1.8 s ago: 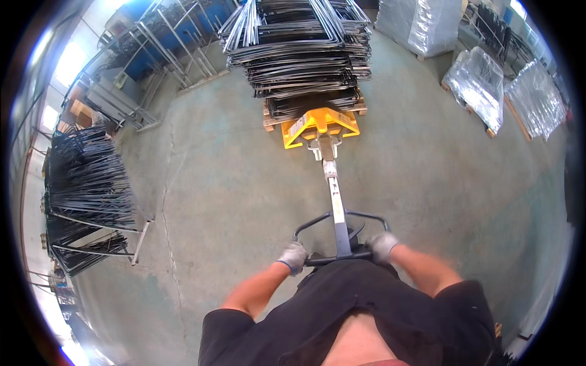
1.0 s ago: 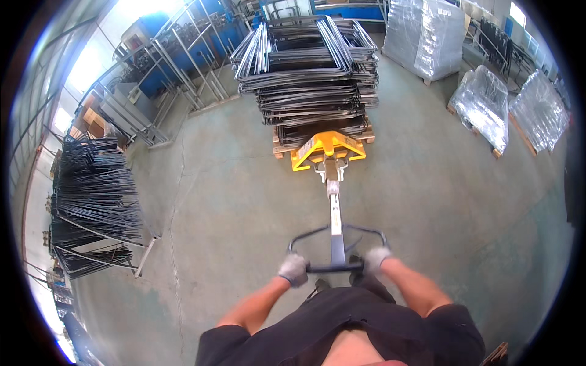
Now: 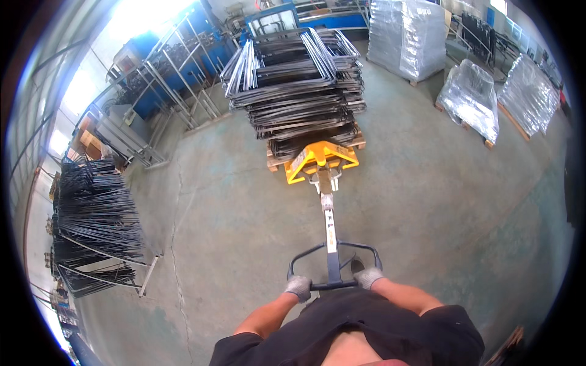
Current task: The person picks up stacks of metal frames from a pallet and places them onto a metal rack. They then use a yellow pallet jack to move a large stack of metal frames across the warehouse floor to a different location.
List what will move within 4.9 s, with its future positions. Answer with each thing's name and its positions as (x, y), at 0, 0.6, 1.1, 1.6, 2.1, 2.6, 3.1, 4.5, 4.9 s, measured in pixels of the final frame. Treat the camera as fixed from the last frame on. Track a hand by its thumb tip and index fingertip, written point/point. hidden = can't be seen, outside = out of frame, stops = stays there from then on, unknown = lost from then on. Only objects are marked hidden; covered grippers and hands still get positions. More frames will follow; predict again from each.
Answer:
left hand: (304, 290)/(306, 289) (305, 292)/(309, 290) (299, 275)/(300, 273) (299, 239)/(300, 236) (297, 251)/(301, 249) (311, 294)/(315, 291) (308, 269)/(310, 267) (307, 236)/(308, 234) (317, 289)/(320, 289)
right hand: (361, 281)/(362, 277) (362, 283)/(362, 280) (357, 264)/(359, 262) (360, 227)/(360, 225) (364, 244)/(364, 240) (361, 290)/(362, 283) (366, 259)/(365, 255) (363, 225)/(363, 220) (364, 283)/(365, 279)

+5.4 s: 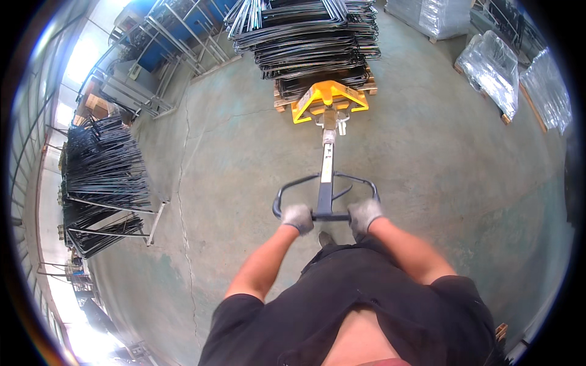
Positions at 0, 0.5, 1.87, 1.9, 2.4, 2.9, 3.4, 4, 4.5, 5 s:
yellow pallet jack: (329, 101) (342, 100) (350, 98) (350, 98) (358, 97) (370, 92) (360, 95) (354, 102) (352, 102) (353, 110)
large stack of metal frames on a wooden pallet: (309, 36) (321, 27) (335, 25) (336, 25) (343, 26) (364, 23) (352, 26) (349, 29) (345, 29) (340, 33)
left hand: (307, 220)/(308, 217) (328, 220)/(329, 216) (359, 221)/(359, 218) (360, 221)/(360, 218) (381, 218)/(379, 214) (406, 209)/(403, 206) (395, 206)/(392, 205) (396, 217)/(392, 213) (394, 217)/(390, 211) (382, 216)/(378, 209)
right hand: (357, 215)/(357, 213) (376, 211)/(376, 207) (401, 207)/(402, 201) (402, 206)/(403, 201) (420, 196)/(418, 191) (437, 185)/(435, 180) (429, 183)/(427, 178) (427, 190)/(424, 185) (428, 187)/(425, 184) (421, 186)/(417, 178)

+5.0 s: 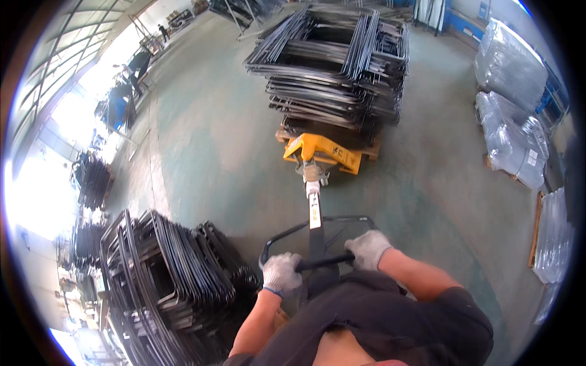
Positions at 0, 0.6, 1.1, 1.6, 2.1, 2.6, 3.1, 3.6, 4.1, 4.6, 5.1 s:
yellow pallet jack: (311, 153) (332, 163) (332, 182) (342, 211) (350, 217) (351, 209) (347, 196) (342, 181) (324, 177) (320, 175) (304, 173)
large stack of metal frames on a wooden pallet: (333, 71) (342, 76) (336, 92) (342, 104) (347, 106) (345, 100) (335, 91) (321, 85) (320, 75) (318, 74) (313, 75)
left hand: (298, 268)/(299, 260) (291, 231)/(293, 223) (263, 199)/(265, 194) (269, 232)/(265, 230) (282, 247)/(283, 240) (283, 216)/(287, 203) (278, 154)/(277, 151) (252, 123)/(252, 121) (259, 103)/(258, 101) (279, 101)/(277, 101) (273, 93)/(272, 92)
right hand: (353, 257)/(355, 248) (382, 221)/(386, 212) (370, 196)/(376, 182) (396, 247)/(405, 247) (409, 296)/(412, 299) (402, 282)/(412, 287) (387, 246)/(391, 236) (350, 205)/(355, 189) (351, 176)/(358, 167) (353, 183)/(358, 174) (331, 166)/(334, 160)

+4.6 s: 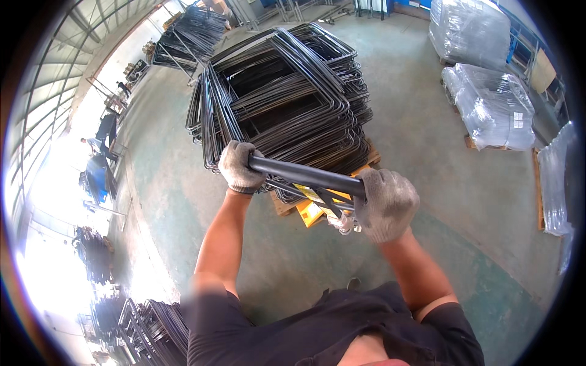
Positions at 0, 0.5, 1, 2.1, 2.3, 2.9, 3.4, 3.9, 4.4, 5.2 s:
yellow pallet jack: (330, 201) (313, 207) (319, 204) (305, 210) (303, 213) (310, 212) (303, 222) (303, 226) (305, 226) (301, 242)
large stack of metal frames on a wooden pallet: (281, 108) (276, 111) (272, 111) (250, 128) (246, 133) (238, 143) (225, 159) (220, 172) (216, 179) (209, 204)
left hand: (254, 152)/(252, 152) (244, 147)/(243, 146) (252, 143)/(250, 142) (231, 171)/(229, 171) (226, 176)/(224, 176) (235, 191)/(233, 191) (222, 211)/(219, 212) (220, 230)/(217, 230) (227, 241)/(225, 243) (223, 279)/(221, 281)
right hand: (364, 192)/(367, 181) (337, 187)/(338, 180) (354, 179)/(352, 168) (312, 183)/(313, 176) (310, 184)/(309, 177) (331, 185)/(326, 174) (311, 188)/(304, 180) (308, 191)/(302, 181) (319, 192)/(308, 185) (291, 218)/(283, 212)

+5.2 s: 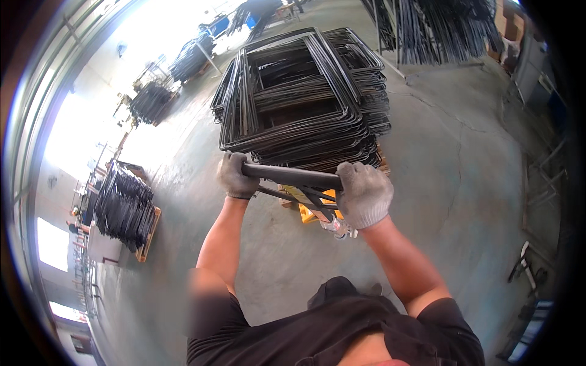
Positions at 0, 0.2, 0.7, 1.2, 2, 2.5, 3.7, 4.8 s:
yellow pallet jack: (328, 205) (337, 205) (351, 205) (344, 199) (345, 192) (343, 191) (338, 195) (342, 165)
large stack of metal frames on a wooden pallet: (304, 105) (306, 105) (308, 110) (294, 108) (282, 108) (280, 113) (288, 113) (304, 94)
left hand: (250, 160)/(247, 159) (260, 160)/(257, 160) (291, 161)/(288, 160) (273, 168)/(268, 166) (284, 182)/(276, 175) (298, 206)/(297, 196) (279, 213)/(279, 205) (330, 176)/(328, 163)
right hand: (344, 185)/(345, 176) (366, 182)/(365, 173) (406, 172)/(405, 167) (390, 158)/(387, 151) (391, 137)/(389, 133) (371, 117)/(371, 114) (359, 129)/(357, 126) (404, 106)/(408, 106)

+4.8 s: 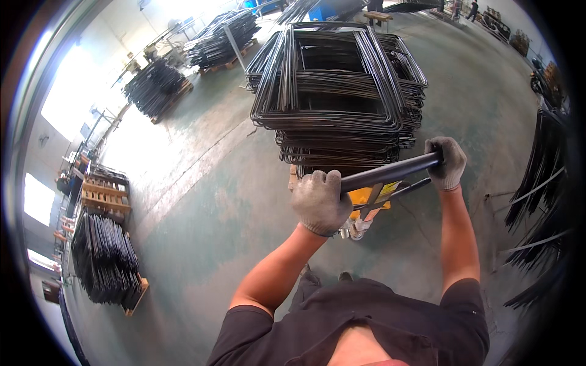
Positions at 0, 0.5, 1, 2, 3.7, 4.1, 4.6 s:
yellow pallet jack: (357, 201) (357, 191) (391, 217) (392, 239) stops
large stack of metal frames on a wooden pallet: (336, 99) (354, 94) (374, 107) (378, 114) stops
bundle of U-shaped metal frames: hidden hidden hidden (342, 198) (332, 228) (355, 215) (333, 191)
left hand: (335, 190)/(338, 177) (406, 186)/(413, 164) (367, 230)/(370, 218) (327, 155)/(328, 162) (347, 169)/(353, 159) (361, 145)/(369, 137) (314, 109)/(318, 106)
right hand: (431, 142)/(436, 144) (475, 144)/(478, 144) (520, 207)/(522, 201) (422, 228)/(416, 246) (416, 262)/(411, 267) (445, 241)/(440, 245) (427, 183)/(425, 190)

